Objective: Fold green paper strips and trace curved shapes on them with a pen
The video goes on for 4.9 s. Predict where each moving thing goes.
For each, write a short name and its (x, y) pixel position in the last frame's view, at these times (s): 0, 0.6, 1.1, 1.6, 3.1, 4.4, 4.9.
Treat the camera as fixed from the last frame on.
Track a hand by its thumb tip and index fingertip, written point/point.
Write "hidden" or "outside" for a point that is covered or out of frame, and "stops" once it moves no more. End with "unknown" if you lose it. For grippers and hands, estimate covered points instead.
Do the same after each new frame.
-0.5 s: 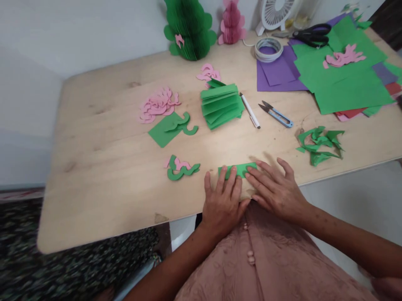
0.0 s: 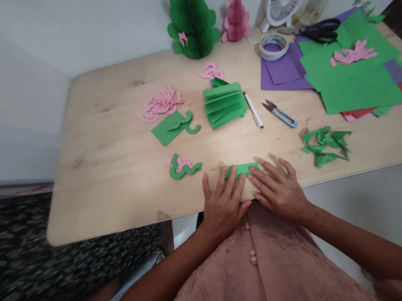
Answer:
folded green paper strip: (241, 171) (239, 171) (239, 170) (240, 171) (237, 171) (252, 179) (252, 170)
left hand: (250, 199)/(244, 177) (234, 203)/(222, 178) (247, 204)/(238, 177) (245, 204)/(238, 177) (236, 181)/(236, 173) (236, 181)/(235, 181) (227, 176)/(230, 172)
right hand: (255, 193)/(246, 180) (255, 193)/(248, 180) (255, 192)/(248, 180) (261, 189)/(250, 177) (254, 176)/(248, 172) (273, 181)/(268, 178) (277, 176)/(270, 174)

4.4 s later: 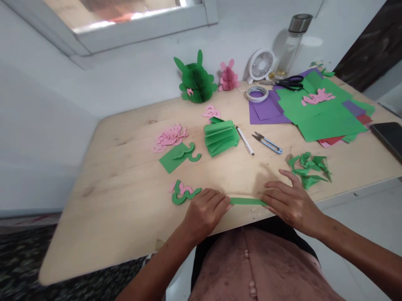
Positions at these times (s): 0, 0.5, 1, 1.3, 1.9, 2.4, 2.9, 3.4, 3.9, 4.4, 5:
folded green paper strip: (246, 201) (245, 193) (236, 154) (229, 149) (228, 147) (226, 152) stops
green paper rectangle: (175, 158) (175, 158) (175, 158) (175, 158) (175, 158) (175, 158) (175, 158) (177, 155) (174, 155) (159, 146) (230, 191)
left hand: (231, 203)/(230, 204) (222, 199)/(226, 195) (199, 211)/(202, 204) (200, 210)/(204, 204) (200, 212)/(204, 205) (185, 207)/(185, 197) (174, 175)/(173, 166) (171, 161)/(165, 154) (166, 158)/(164, 153) (145, 152)/(148, 152) (221, 208)/(228, 201)
right hand: (265, 203)/(261, 200) (267, 198)/(260, 196) (255, 158)/(247, 159) (246, 149)/(239, 153) (244, 146)/(241, 149) (238, 152)/(235, 149) (242, 190)/(235, 183) (239, 198)/(232, 189) (240, 196)/(232, 189) (240, 195)/(233, 188) (251, 202)/(244, 190)

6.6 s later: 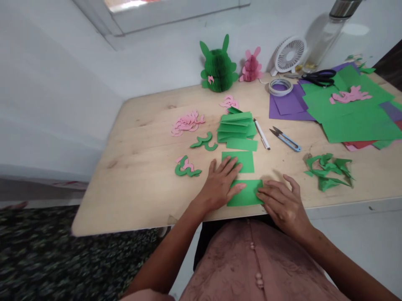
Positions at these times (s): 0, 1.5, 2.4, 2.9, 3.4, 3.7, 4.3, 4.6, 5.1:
left hand: (244, 184)/(242, 167) (245, 224)/(250, 211) (250, 216)/(245, 191) (251, 216)/(245, 189) (250, 219)/(246, 194) stops
right hand: (263, 199)/(256, 198) (261, 194)/(260, 195) (262, 191)/(259, 177) (260, 198)/(254, 188) stops

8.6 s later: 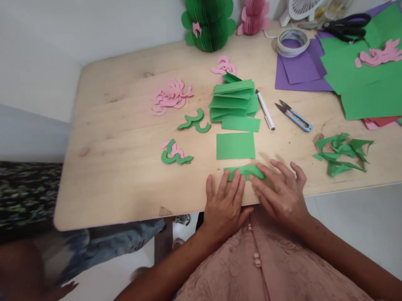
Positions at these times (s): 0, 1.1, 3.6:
right hand: (257, 188)/(251, 180) (252, 195)/(247, 182) unknown

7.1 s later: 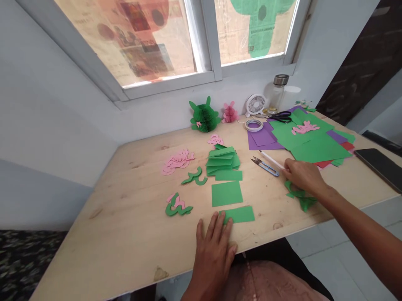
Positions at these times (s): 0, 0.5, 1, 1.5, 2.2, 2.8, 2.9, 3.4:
green paper rectangle: (237, 215) (238, 214) (239, 215) (238, 212) (226, 172) stops
green paper rectangle: (227, 193) (227, 193) (227, 193) (227, 193) (227, 193) (227, 192) (227, 192) (233, 215)
white pen: (274, 161) (282, 159) stops
pile of green paper scraps: (300, 194) (301, 189) (308, 181) (311, 181) (305, 183) stops
left hand: (237, 244)/(233, 221) (236, 235)/(235, 218) (232, 223)/(237, 219) (228, 219)/(232, 218) (218, 189)/(222, 185) (222, 203)/(222, 201) (221, 202)/(221, 202) (227, 227)/(230, 230)
right hand: (283, 169)/(287, 171) (290, 189)/(286, 181) (299, 184)/(300, 180) (278, 190)/(274, 187) (264, 201)/(256, 195) (237, 203)/(229, 195) (236, 201)/(230, 195) (250, 219)/(246, 221)

